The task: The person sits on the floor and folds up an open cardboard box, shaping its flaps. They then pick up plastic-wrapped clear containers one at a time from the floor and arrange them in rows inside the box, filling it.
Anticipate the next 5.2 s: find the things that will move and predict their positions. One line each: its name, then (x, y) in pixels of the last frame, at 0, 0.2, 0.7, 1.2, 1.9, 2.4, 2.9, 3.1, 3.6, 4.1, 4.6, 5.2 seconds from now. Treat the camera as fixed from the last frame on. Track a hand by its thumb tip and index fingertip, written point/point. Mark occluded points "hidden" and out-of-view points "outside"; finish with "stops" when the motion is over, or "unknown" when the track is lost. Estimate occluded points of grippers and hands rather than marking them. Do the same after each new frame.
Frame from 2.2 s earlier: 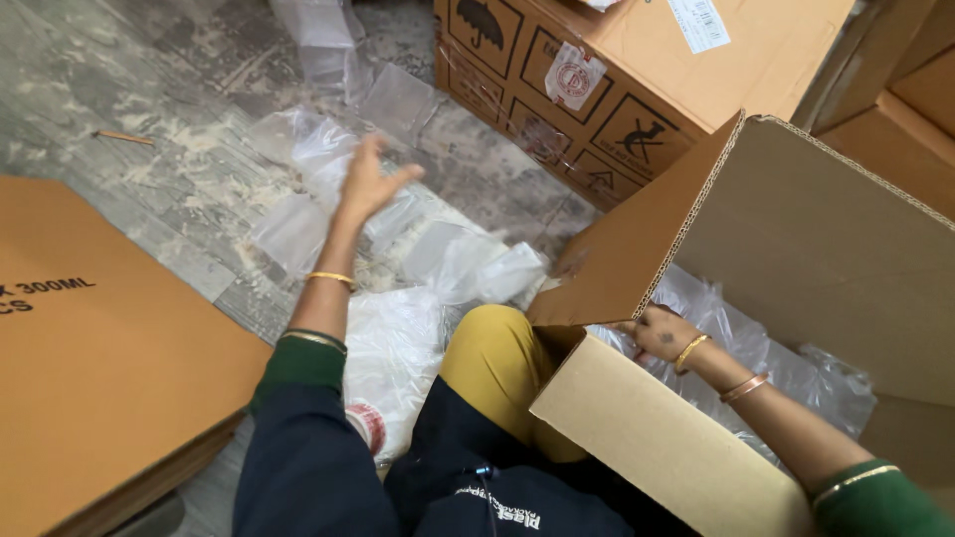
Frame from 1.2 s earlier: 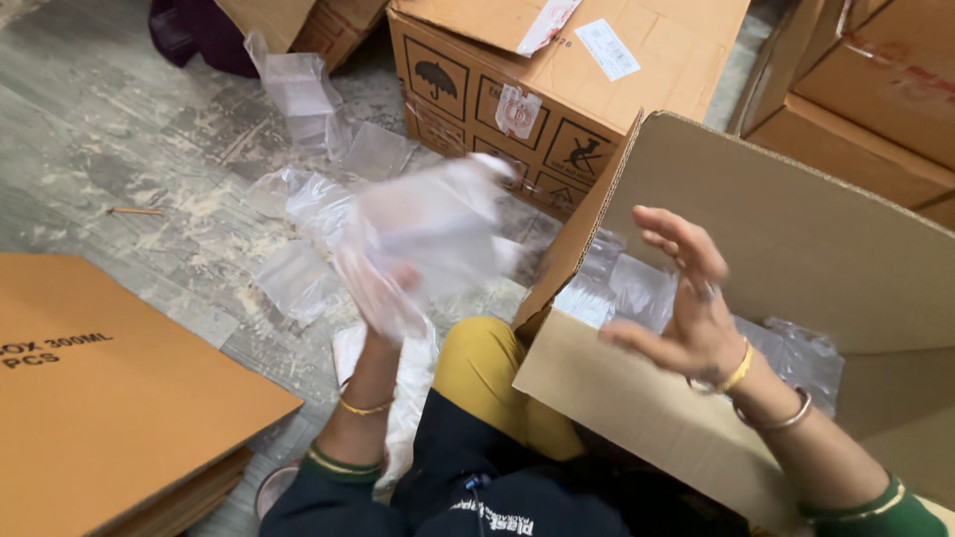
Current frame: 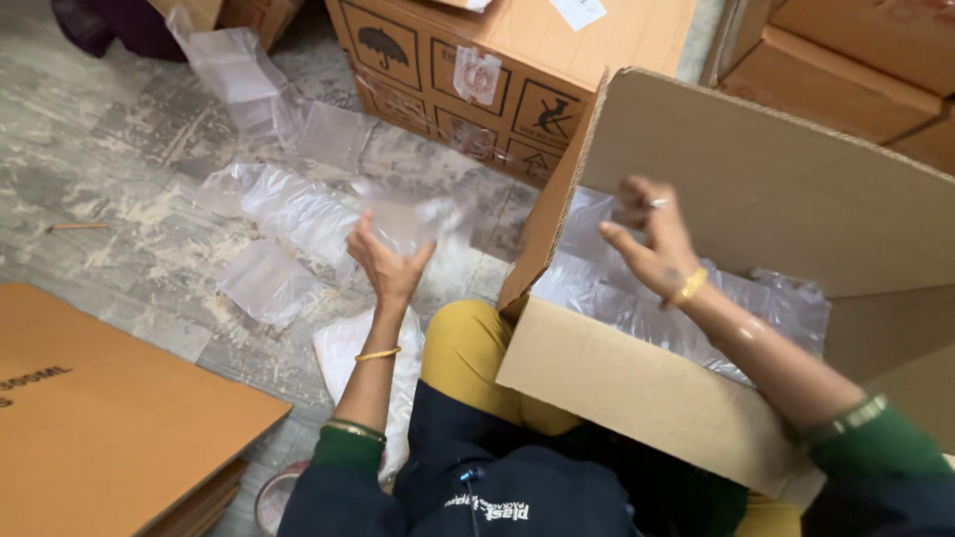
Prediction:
plastic-wrapped clear container: (410, 224) (455, 208) (666, 302) (619, 303) stops
plastic-wrapped clear container: (269, 197) (269, 197) (269, 197) (269, 197) (329, 205) (347, 219) (535, 262) (711, 272) (631, 234) (640, 245) stops
plastic-wrapped clear container: (324, 228) (324, 228) (324, 228) (324, 228) (324, 228) (324, 228) (324, 228) (324, 228) (389, 253) (383, 214) (723, 281) (684, 313)
plastic-wrapped clear container: (270, 283) (270, 283) (270, 283) (270, 283) (270, 283) (270, 283) (270, 283) (270, 283) (270, 283) (270, 283) (270, 283) (248, 272)
left hand: (437, 236)/(368, 197) (510, 272)/(391, 245) (372, 205)/(311, 168) (388, 257)/(344, 195) (379, 213)/(320, 154) (369, 230)/(339, 183) (494, 309)/(431, 236) (517, 294)/(466, 242) (434, 274)/(391, 213) (426, 243)/(325, 198) (429, 223)/(353, 177) (318, 248)/(235, 233)
right hand: (594, 229)/(621, 183) (581, 329)/(670, 219) (692, 301)/(695, 276) (622, 304)/(636, 274) (630, 305)/(644, 272) (631, 306)/(641, 272) (622, 368)/(716, 237) (692, 315)/(788, 214) (631, 222)/(657, 212) (624, 255)/(658, 188) (735, 295)/(755, 263) (663, 324)/(695, 291)

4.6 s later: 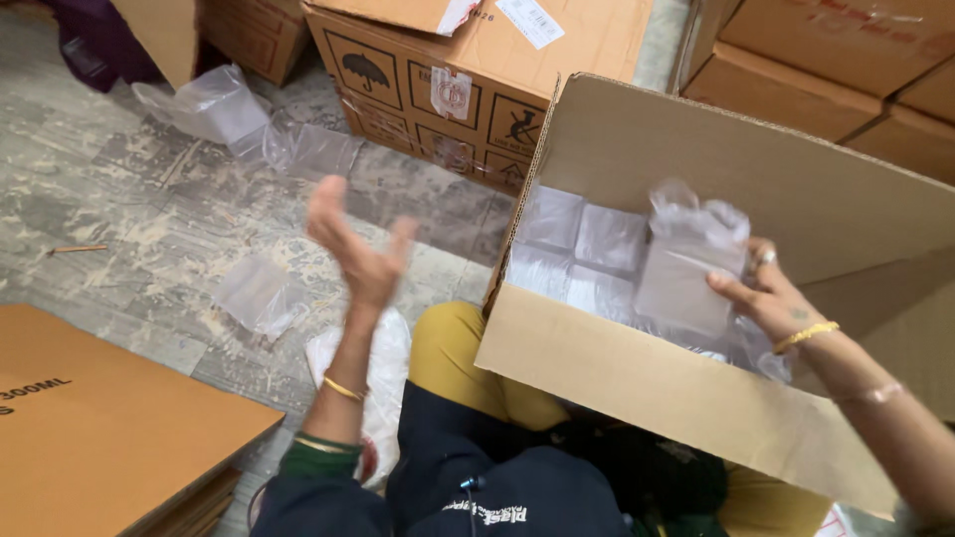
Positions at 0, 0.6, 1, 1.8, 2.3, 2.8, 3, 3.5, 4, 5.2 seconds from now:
plastic-wrapped clear container: (689, 272) (660, 308) (664, 326) stops
plastic-wrapped clear container: (258, 295) (242, 286) (243, 280) (679, 263) (653, 258) (654, 259) (666, 254) (655, 257) (644, 262) (644, 266)
left hand: (413, 230)/(339, 188) (310, 264)/(230, 251) (285, 282)/(199, 271) (605, 323)/(593, 267) (603, 317)/(583, 305) (603, 314)/(580, 312) (600, 311)/(580, 307) (594, 308)/(575, 304) (589, 310)/(575, 299) (594, 315)/(577, 309)
right hand: (706, 288)/(725, 258) (645, 323)/(675, 291) (659, 309)/(674, 289) (684, 290)/(734, 226) (647, 239)/(679, 222) (646, 253)/(661, 243) (659, 265)/(696, 239) (664, 301)/(657, 258) (643, 291)/(644, 236) (643, 299)/(641, 237)

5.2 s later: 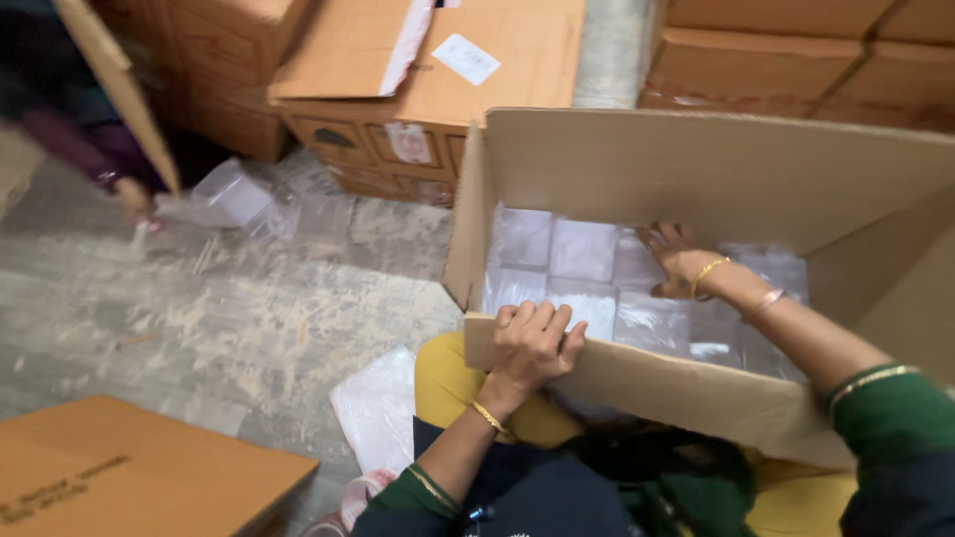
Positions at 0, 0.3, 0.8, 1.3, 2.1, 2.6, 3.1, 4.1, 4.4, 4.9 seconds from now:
plastic-wrapped clear container: (233, 195) (233, 195) (233, 195) (233, 195) (233, 195) (233, 195) (328, 278) (352, 284) (329, 299) (467, 394)
left hand: (583, 322)/(567, 319) (595, 316)/(576, 317) (597, 316)/(575, 320) (594, 322)/(573, 323) (510, 342)/(504, 330) (389, 314)/(329, 272) (392, 296)/(345, 257) (389, 302)/(353, 262) (351, 288)/(303, 275) (571, 395)/(521, 289)
right hand: (655, 293)/(640, 231) (679, 286)/(671, 232) (695, 287)/(673, 220) (690, 243)/(696, 235) (686, 230)/(707, 224) (681, 256)/(689, 241) (686, 265)/(699, 262) (698, 269)/(705, 260) (677, 249)/(675, 236) (617, 382)/(641, 241)

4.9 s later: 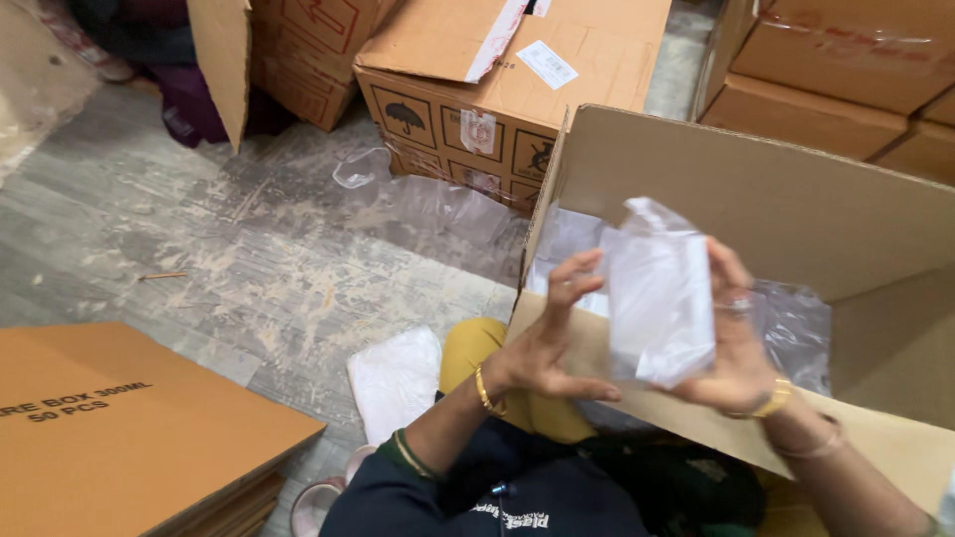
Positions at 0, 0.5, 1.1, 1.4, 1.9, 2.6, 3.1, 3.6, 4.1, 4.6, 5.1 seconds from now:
plastic-wrapped clear container: (658, 298) (753, 348) (750, 358) stops
plastic-wrapped clear container: (422, 200) (422, 200) (422, 200) (422, 200) (426, 197) (420, 207) (403, 299) (616, 330) (788, 281) (754, 307) (758, 302)
left hand: (602, 393)/(577, 280) (426, 254)/(368, 226) (455, 262)/(414, 218) (435, 263)/(396, 224) (455, 229)/(456, 175) (453, 214)/(413, 181) (427, 311)/(379, 277) (586, 392)/(547, 298) (477, 332)/(437, 297) (455, 253)/(431, 228) (523, 241)/(485, 190)
right hand: (654, 385)/(700, 253) (739, 380)/(723, 331) (732, 355)/(745, 316) (745, 344)/(752, 311) (763, 350)/(768, 325) (767, 348)/(771, 328) (761, 319)/(766, 297) (652, 421)/(675, 281) (755, 339)/(778, 263) (709, 346)/(726, 283) (755, 296)/(764, 273)

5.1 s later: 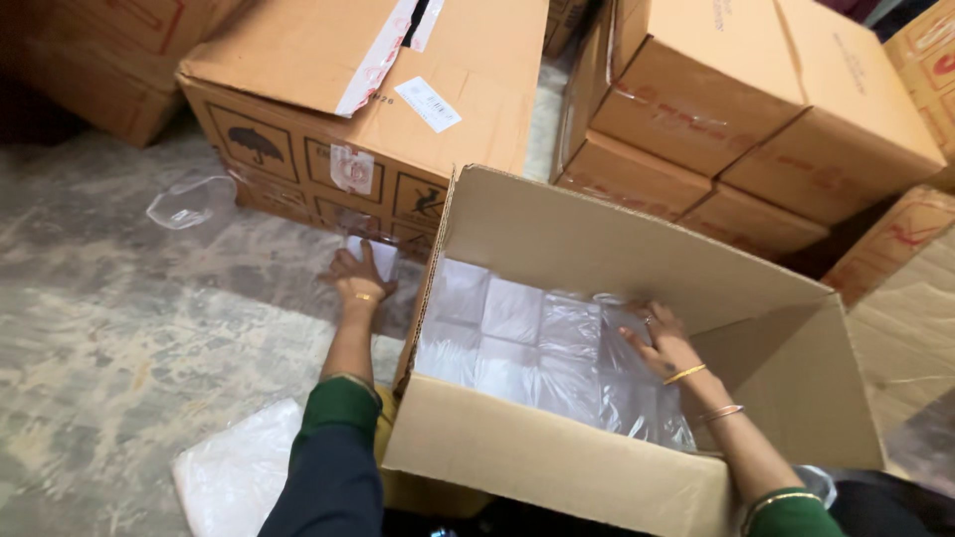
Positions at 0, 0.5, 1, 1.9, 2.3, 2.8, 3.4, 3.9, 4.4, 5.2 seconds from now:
plastic-wrapped clear container: (373, 258) (306, 312) (569, 410) (675, 423) (693, 410) stops
plastic-wrapped clear container: (191, 206) (191, 206) (191, 206) (191, 206) (191, 206) (218, 220) (454, 363) (624, 369) (659, 349) (689, 354)
left hand: (404, 282)/(359, 226) (314, 318)/(270, 280) (477, 458)/(472, 372) (324, 381)/(299, 353) (232, 246)/(167, 220) (234, 239)/(174, 198) (423, 411)/(429, 420) (537, 400)/(555, 356) (532, 406)/(533, 358) (485, 350)/(477, 344)
right hand: (622, 331)/(627, 309) (607, 333)/(616, 301) (555, 447)/(581, 432) (644, 411)/(642, 369) (589, 445)/(578, 390) (602, 466)/(598, 406) (575, 450)/(624, 370) (633, 405)/(657, 303) (628, 390)/(628, 313) outside

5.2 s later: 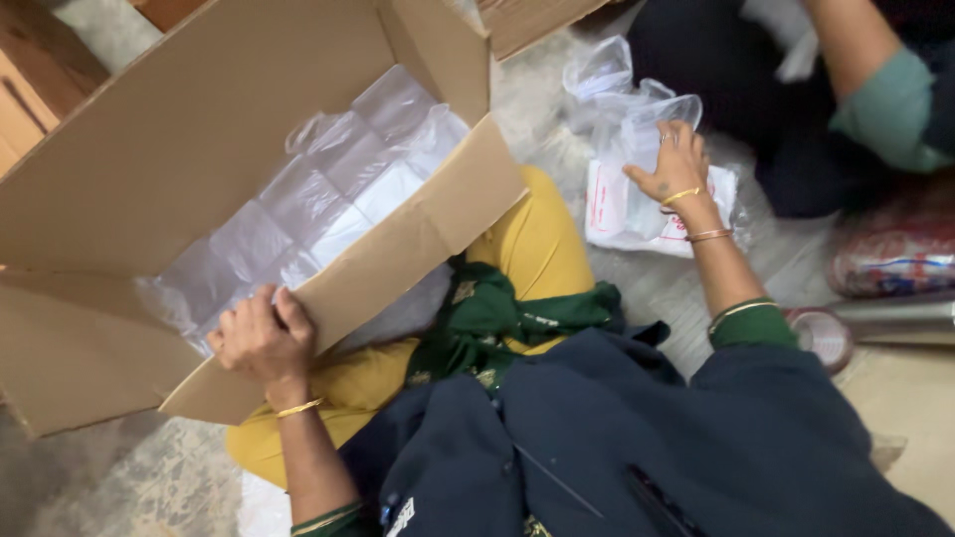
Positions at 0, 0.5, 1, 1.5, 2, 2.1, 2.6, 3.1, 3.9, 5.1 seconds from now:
plastic-wrapped clear container: (660, 131) (629, 136) (619, 129) (500, 189) (259, 260) (209, 256) (258, 310) (250, 309) (246, 325) (234, 329)
plastic-wrapped clear container: hidden hidden (658, 126) (616, 188) (332, 185) (308, 175) (308, 269) (291, 271) (291, 271) (280, 282)
left hand: (281, 288)/(276, 289) (256, 289)/(257, 293) (285, 296)/(286, 301) (473, 326)/(449, 235) (286, 315)/(187, 225) (245, 312)/(165, 221) (271, 310)/(259, 257) (281, 309)/(258, 282) (259, 301)/(245, 291) (254, 313)/(248, 279)
right hand: (623, 163)/(658, 111) (594, 164)/(620, 90) (608, 164)/(623, 120) (598, 250)/(604, 203) (372, 235)/(347, 191) (347, 209)/(330, 161) (350, 268)/(321, 260) (352, 249)/(308, 228) (459, 214)/(428, 199) (344, 280)/(264, 245)

